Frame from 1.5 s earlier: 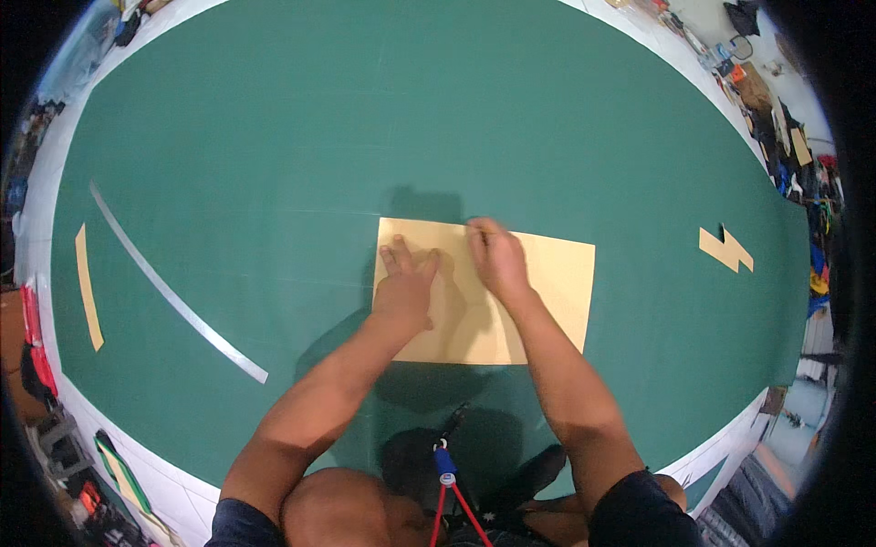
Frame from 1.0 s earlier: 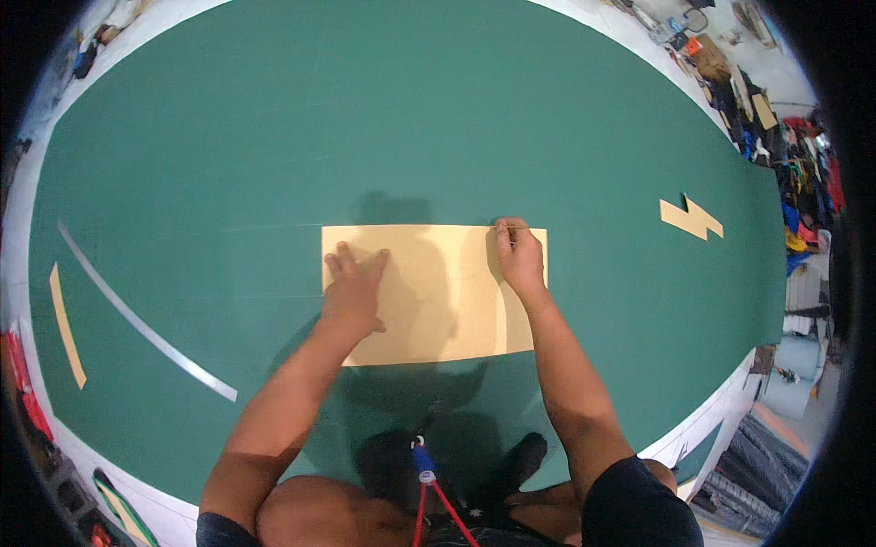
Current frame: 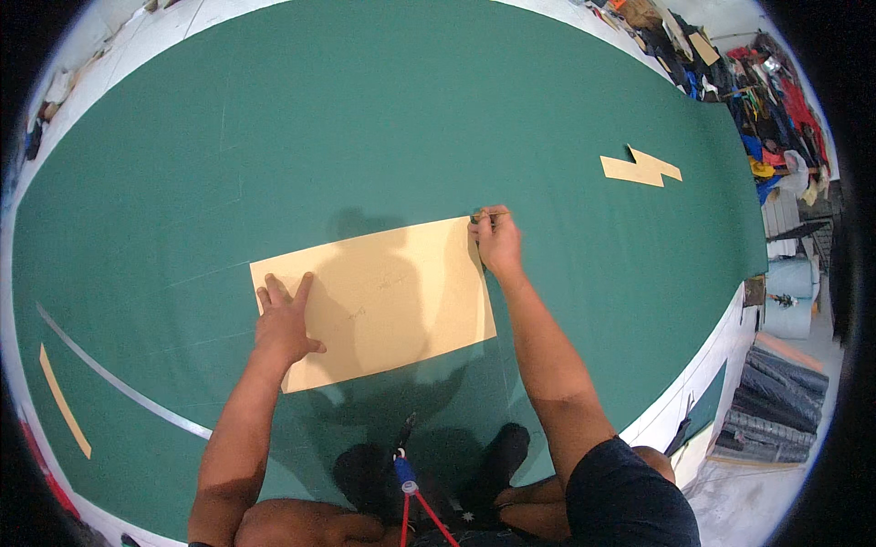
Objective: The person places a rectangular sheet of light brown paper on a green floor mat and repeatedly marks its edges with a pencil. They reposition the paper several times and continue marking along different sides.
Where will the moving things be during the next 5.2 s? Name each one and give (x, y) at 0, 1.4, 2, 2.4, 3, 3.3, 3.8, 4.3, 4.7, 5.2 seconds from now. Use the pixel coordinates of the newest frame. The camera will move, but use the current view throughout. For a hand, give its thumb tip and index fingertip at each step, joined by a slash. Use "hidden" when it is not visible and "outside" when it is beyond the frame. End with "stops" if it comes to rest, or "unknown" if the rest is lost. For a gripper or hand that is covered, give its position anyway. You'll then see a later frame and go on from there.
large rectangular light brown paper sheet: (374, 304) (374, 304) (374, 304) (374, 304) (368, 282) (344, 219) (351, 199) (348, 201) (342, 213) (341, 211)
thin yellow pencil: (483, 217) (497, 341) (490, 309) (476, 248) (398, 353) (407, 346) (572, 259) (559, 280) (436, 239) (429, 229)
left hand: (319, 354)/(305, 275) (305, 347)/(299, 268) (308, 349)/(299, 268) (310, 350)/(300, 270) (329, 364)/(317, 331) (307, 284)/(295, 256) (318, 268)/(304, 237) (313, 279)/(306, 252) (231, 286)/(227, 265) (163, 408)/(151, 400)
right hand: (480, 213)/(481, 215) (493, 337)/(497, 335) (488, 309)/(490, 303) (474, 247)/(474, 240) (397, 359)/(395, 343) (397, 356)/(394, 340) (564, 275)/(566, 262) (550, 293)/(553, 284) (433, 255)/(425, 234) (424, 242)/(415, 225)

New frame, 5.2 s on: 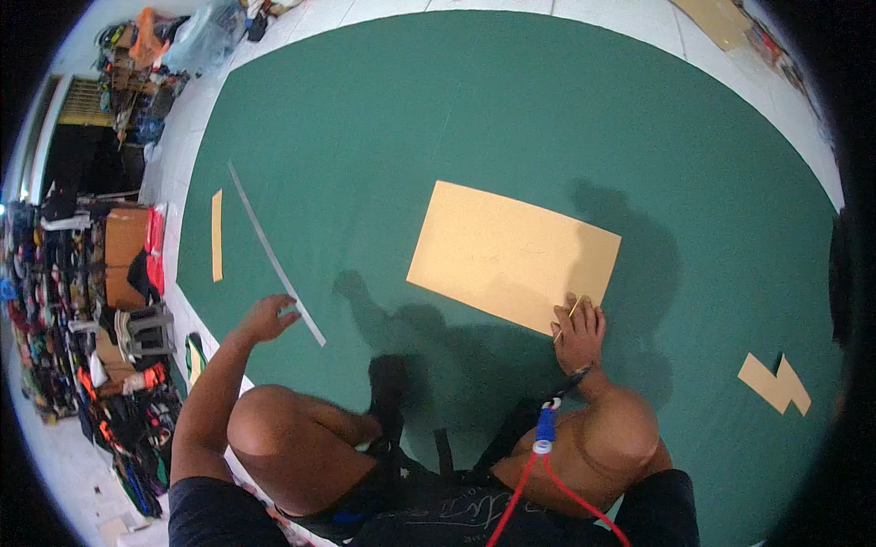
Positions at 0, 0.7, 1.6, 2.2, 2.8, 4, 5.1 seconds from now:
large rectangular light brown paper sheet: (515, 257) (533, 240) (535, 248) (531, 246) (535, 244) stops
thin yellow pencil: (568, 319) (586, 308) (631, 338) (632, 331) (634, 332) stops
left hand: (300, 316)/(294, 303) (409, 262)/(416, 232) (432, 257)/(439, 229) (427, 258)/(433, 230) unknown
right hand: (557, 326)/(560, 309) (577, 318)/(580, 297) (611, 337)/(627, 329) (603, 328)/(629, 318) (604, 331)/(630, 318) (611, 334)/(634, 321) (612, 336)/(635, 323)

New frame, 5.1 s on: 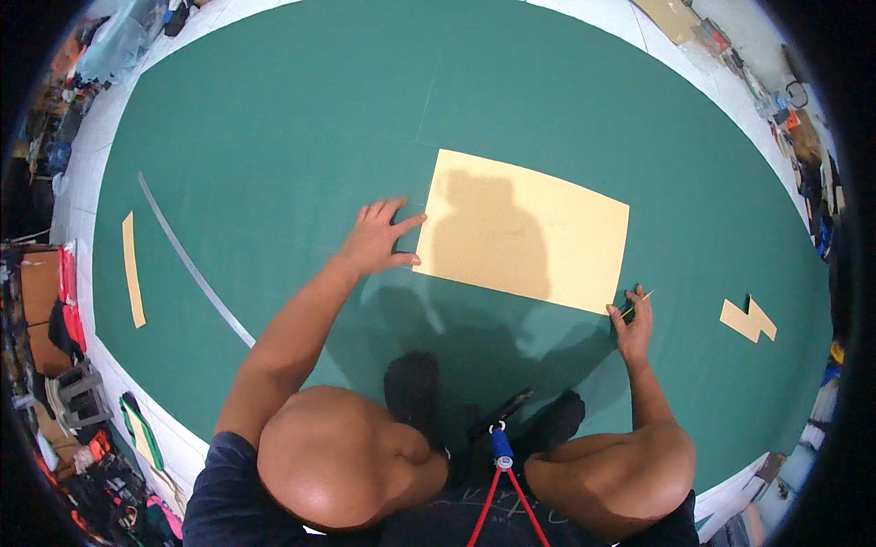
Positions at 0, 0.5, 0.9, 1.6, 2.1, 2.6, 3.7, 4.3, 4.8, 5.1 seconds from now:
left hand: (415, 262)/(424, 216) (412, 264)/(421, 217) (406, 259)/(415, 215) (406, 258)/(413, 214) (410, 258)/(418, 215) (415, 259)/(424, 215) (416, 261)/(424, 216) (404, 261)/(413, 214) (423, 260)/(440, 218) (471, 258)/(471, 203)

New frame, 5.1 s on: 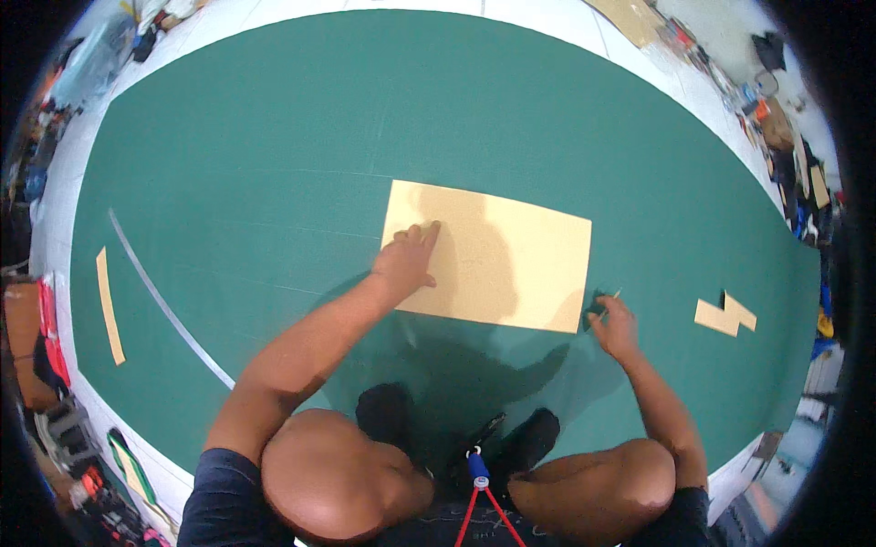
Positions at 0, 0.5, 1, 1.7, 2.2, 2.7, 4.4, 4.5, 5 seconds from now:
thin yellow pencil: (610, 302) (464, 190) (422, 184) (437, 189) (462, 195) (519, 207) (591, 236) (591, 236) (586, 272)
left hand: (434, 286)/(430, 231) (435, 291)/(441, 229) (436, 292)/(439, 225) (434, 292)/(438, 229) (433, 292)/(452, 228) (429, 286)/(459, 227) (456, 297)/(464, 234) stops
right hand: (591, 314)/(601, 300) (460, 180)/(457, 191) (410, 182)/(411, 179) (430, 186)/(431, 181) (455, 195)/(453, 192) (511, 204)/(512, 202) (589, 230)/(589, 230) (589, 230)/(588, 229) (585, 267)/(584, 264)

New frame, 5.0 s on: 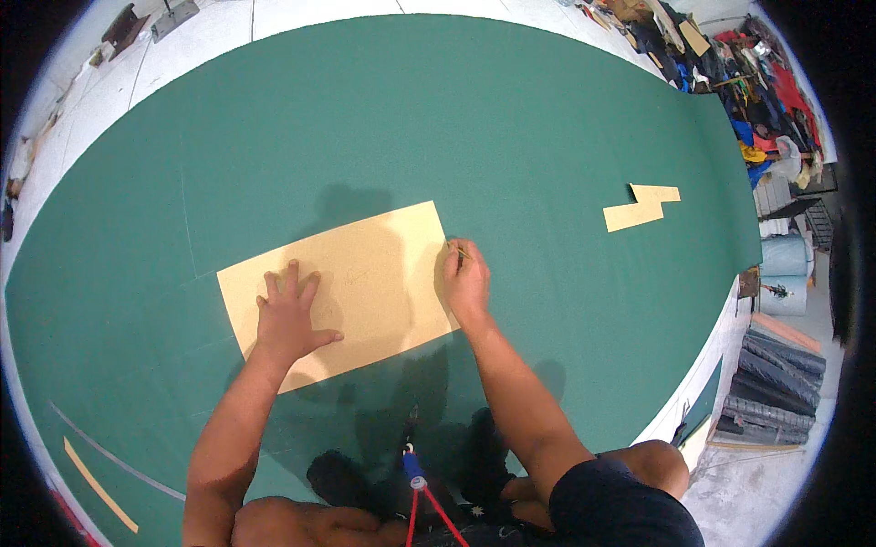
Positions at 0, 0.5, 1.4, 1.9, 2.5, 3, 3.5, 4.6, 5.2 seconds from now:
large rectangular light brown paper sheet: (344, 295) (344, 295) (344, 295) (348, 292) (265, 254) (309, 178) stops
thin yellow pencil: (458, 252) (471, 295) (483, 328) (504, 313) (328, 317) (434, 155) (487, 199) (451, 165) (446, 186)
left hand: (335, 343)/(312, 277) (334, 338)/(312, 273) (332, 335)/(313, 268) (328, 335)/(303, 279) (292, 308)/(283, 290) (252, 337)/(226, 320) (247, 349)/(227, 329) (207, 285)/(195, 255) (219, 265)/(212, 235)
right hand: (453, 249)/(453, 244) (466, 292)/(465, 285) (479, 324)/(480, 321) (507, 310)/(498, 309) (324, 330)/(321, 304) (430, 193)/(429, 173) (482, 227)/(481, 208) (445, 187)/(439, 171) (435, 200)/(430, 181)

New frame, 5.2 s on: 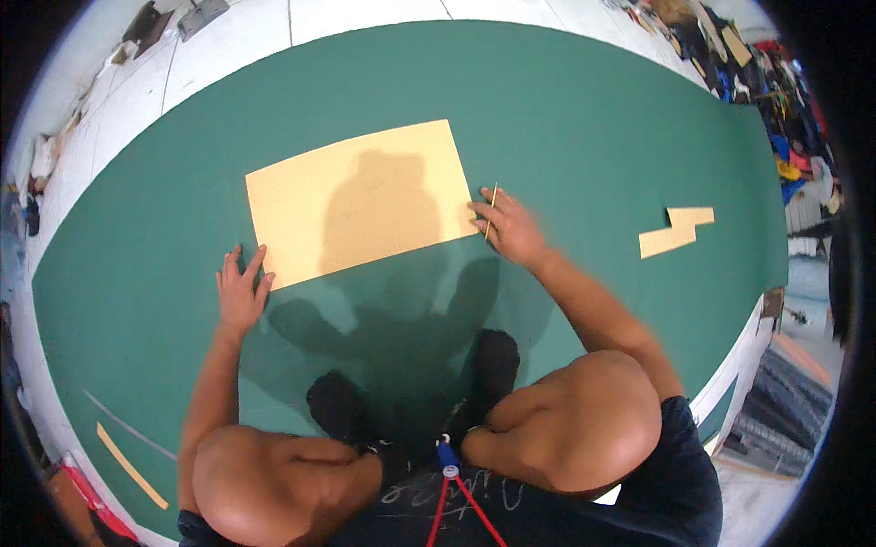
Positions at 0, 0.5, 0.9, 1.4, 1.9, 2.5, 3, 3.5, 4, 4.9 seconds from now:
left hand: (269, 276)/(261, 247) (270, 278)/(261, 249) (270, 280)/(261, 249) (275, 276)/(268, 245) (281, 274)/(272, 242) (282, 279)/(272, 244) (277, 281)/(265, 246) (270, 281)/(260, 247) (270, 283)/(260, 248) (321, 239)/(300, 195)

